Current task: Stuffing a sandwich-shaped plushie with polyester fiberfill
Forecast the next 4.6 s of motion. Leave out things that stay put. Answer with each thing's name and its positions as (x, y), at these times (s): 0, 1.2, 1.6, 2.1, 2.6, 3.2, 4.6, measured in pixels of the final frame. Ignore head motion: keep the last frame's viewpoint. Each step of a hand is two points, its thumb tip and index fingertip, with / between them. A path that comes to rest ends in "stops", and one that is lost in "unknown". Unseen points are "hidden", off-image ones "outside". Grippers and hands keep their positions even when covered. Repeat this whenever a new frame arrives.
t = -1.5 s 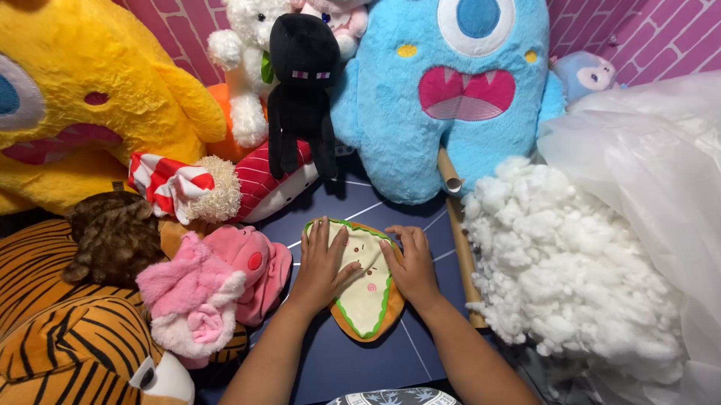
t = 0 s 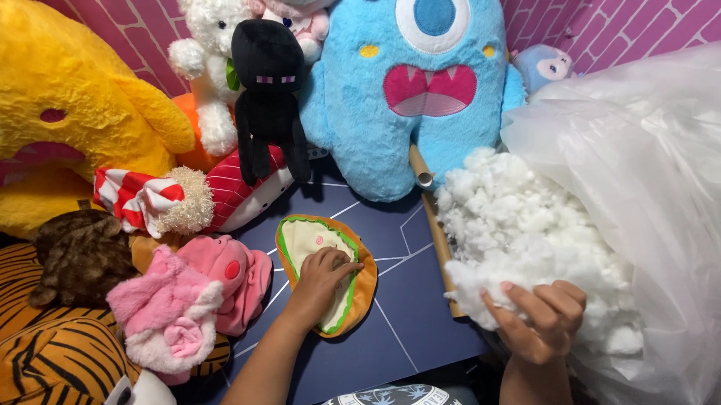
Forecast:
sandwich-shaped plushie: (327, 276) (308, 264) (307, 267) (323, 262) (327, 262) (324, 260) (331, 263)
handful of white fiberfill: (496, 286) (374, 214) (372, 219) (369, 219) (382, 214) (382, 214) (376, 225)
left hand: (342, 279)/(361, 266) (325, 270)/(341, 234) (333, 252)/(322, 253) (318, 260)/(340, 235) (333, 268)/(334, 237) (307, 249)/(321, 241) (323, 262)/(325, 229)
right hand: (480, 285)/(494, 305) (352, 244)/(349, 231) (353, 251)/(351, 224) (361, 243)/(353, 233) (339, 263)/(332, 257) (349, 252)/(347, 246) (365, 238)/(353, 224)

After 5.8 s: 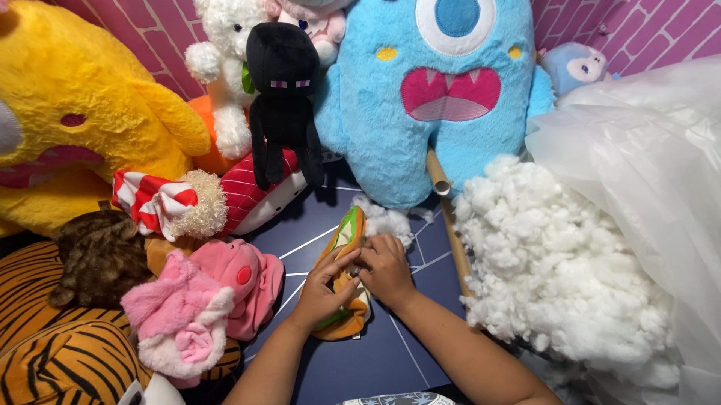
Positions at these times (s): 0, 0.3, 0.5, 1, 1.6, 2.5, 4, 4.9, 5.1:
handful of white fiberfill: (386, 228) (381, 229) (374, 239) (378, 233) (383, 231) (379, 250) (369, 245) (368, 239) (362, 260)
left hand: (359, 281)/(360, 249) (345, 266)/(344, 246) (338, 267)/(341, 246) (338, 262)/(337, 239) (344, 272)/(345, 244) (341, 264)/(336, 236) (343, 278)/(345, 242) (353, 291)/(363, 256) (336, 270)/(336, 237)
right hand: (364, 263)/(363, 261) (360, 265)/(358, 252) (364, 242)/(367, 216) (342, 273)/(334, 259) (344, 270)/(337, 265) (369, 246)/(363, 237) (344, 266)/(337, 260) (352, 276)/(343, 265) (376, 247)/(361, 250)

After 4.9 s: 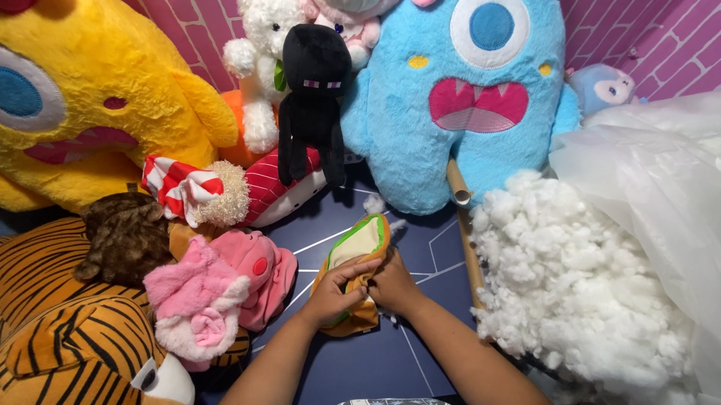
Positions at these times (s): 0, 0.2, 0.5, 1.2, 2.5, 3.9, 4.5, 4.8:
sandwich-shaped plushie: (353, 276) (348, 271) (348, 269) (348, 269) (343, 262) stops
handful of white fiberfill: (385, 242) (380, 262) (380, 267) (376, 280) (382, 298) (382, 298) (385, 268) (370, 264)
left hand: (366, 292)/(378, 259) (350, 270)/(353, 237) (348, 266)/(346, 234) (354, 280)/(357, 239) (344, 264)/(332, 224) (347, 272)/(349, 234) (343, 270)/(342, 229) (354, 274)/(352, 231)
right hand: (364, 278)/(357, 266) (392, 251)/(378, 252) (376, 259)/(366, 230) (359, 269)/(353, 262) (367, 231)/(358, 219) (352, 259)/(364, 255) (392, 244)/(384, 231) (364, 268)/(377, 256)

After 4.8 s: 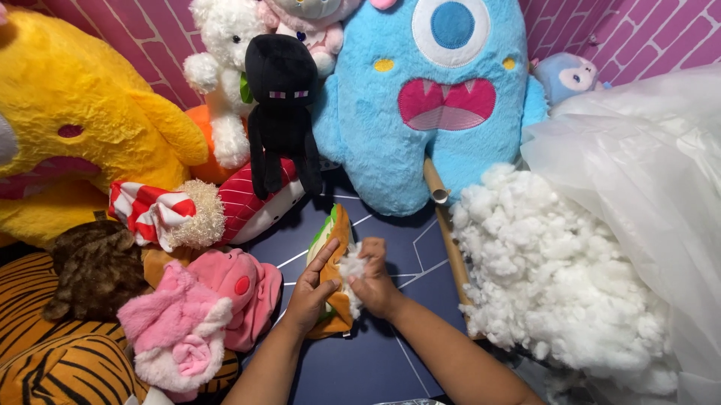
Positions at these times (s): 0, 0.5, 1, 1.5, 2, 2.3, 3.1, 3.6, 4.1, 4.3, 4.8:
handful of white fiberfill: (353, 273) (348, 281) (352, 291) (349, 283) (346, 275) (334, 277) (342, 275) (333, 275) (338, 274) (331, 263) (331, 262)
left hand: (340, 283)/(335, 239) (336, 285)/(334, 241) (338, 288)/(337, 245) (333, 284)/(336, 249) (333, 280)/(329, 243) (320, 279)/(318, 240) (319, 277)/(313, 240) (315, 280)/(315, 239) (323, 282)/(321, 243) (313, 273)/(306, 232) (318, 278)/(318, 235)
right hand: (349, 276)/(362, 262) (343, 265)/(350, 262) (346, 266)/(344, 263) (333, 275)/(340, 288) (337, 268)/(348, 263) (330, 270)/(324, 267) (332, 266)/(352, 257) (329, 276)/(323, 260) (333, 266)/(331, 253) (328, 282)/(339, 259) (332, 268)/(323, 263)

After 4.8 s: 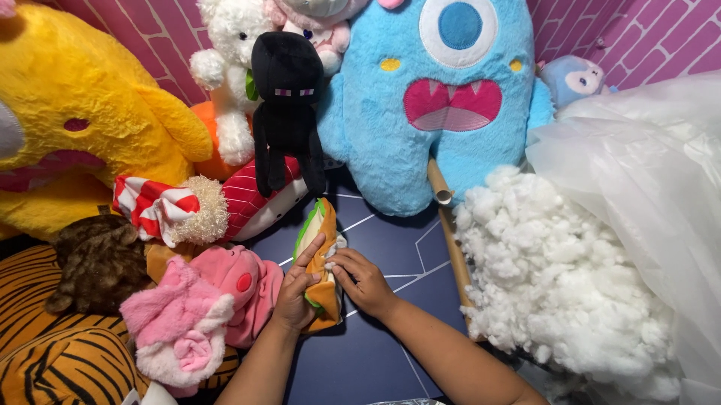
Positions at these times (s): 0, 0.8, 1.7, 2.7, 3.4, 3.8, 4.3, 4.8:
sandwich-shaped plushie: (321, 266) (322, 274) (341, 261) (343, 276) (337, 283) (332, 284) (339, 283) (341, 292)
left hand: (320, 276)/(321, 233) (339, 283)/(334, 241) (328, 262)/(312, 242) (336, 264)/(333, 281) (329, 253)/(336, 252) (332, 257)/(340, 255) (313, 247)/(325, 237) (309, 247)/(316, 239)
right hand: (334, 266)/(326, 261) (345, 274)/(348, 249) (342, 276)/(351, 256) (339, 269)/(349, 236) (331, 278)/(329, 262) (333, 283)/(330, 271) (337, 275)/(334, 266) (334, 283)/(331, 276)

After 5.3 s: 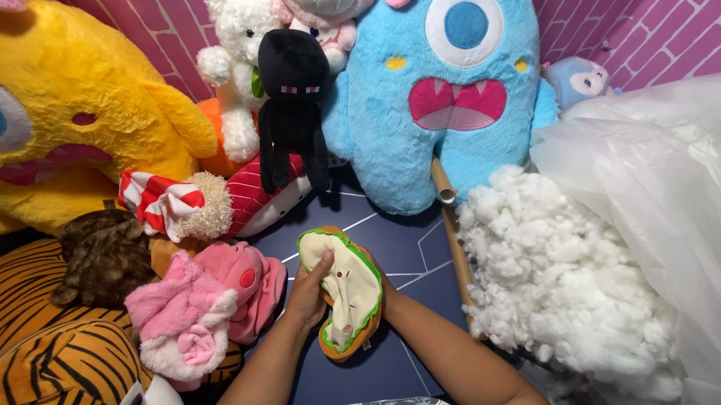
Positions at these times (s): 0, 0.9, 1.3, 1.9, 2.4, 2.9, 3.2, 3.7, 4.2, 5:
sandwich-shaped plushie: (342, 290) (346, 283) (333, 295) (329, 289) (344, 288) (337, 294) (339, 293) (342, 282) (329, 282) (327, 283)
left hand: (333, 253)/(329, 246) (317, 251)/(331, 242) (312, 245)/(308, 240) (315, 250)/(314, 241) (337, 256)/(324, 242) (325, 251)/(320, 244) (332, 250)/(324, 243) (346, 277)/(327, 252) (344, 291)/(362, 274) (339, 264)/(330, 243)
right hand: (338, 272)/(335, 268) (342, 269)/(338, 258) (338, 279)/(334, 268) (334, 278)/(328, 267) (334, 279)/(330, 260) (333, 287)/(326, 262) (333, 274)/(332, 265) (443, 225)/(439, 215) (462, 249)/(487, 222) (448, 258)/(440, 252)

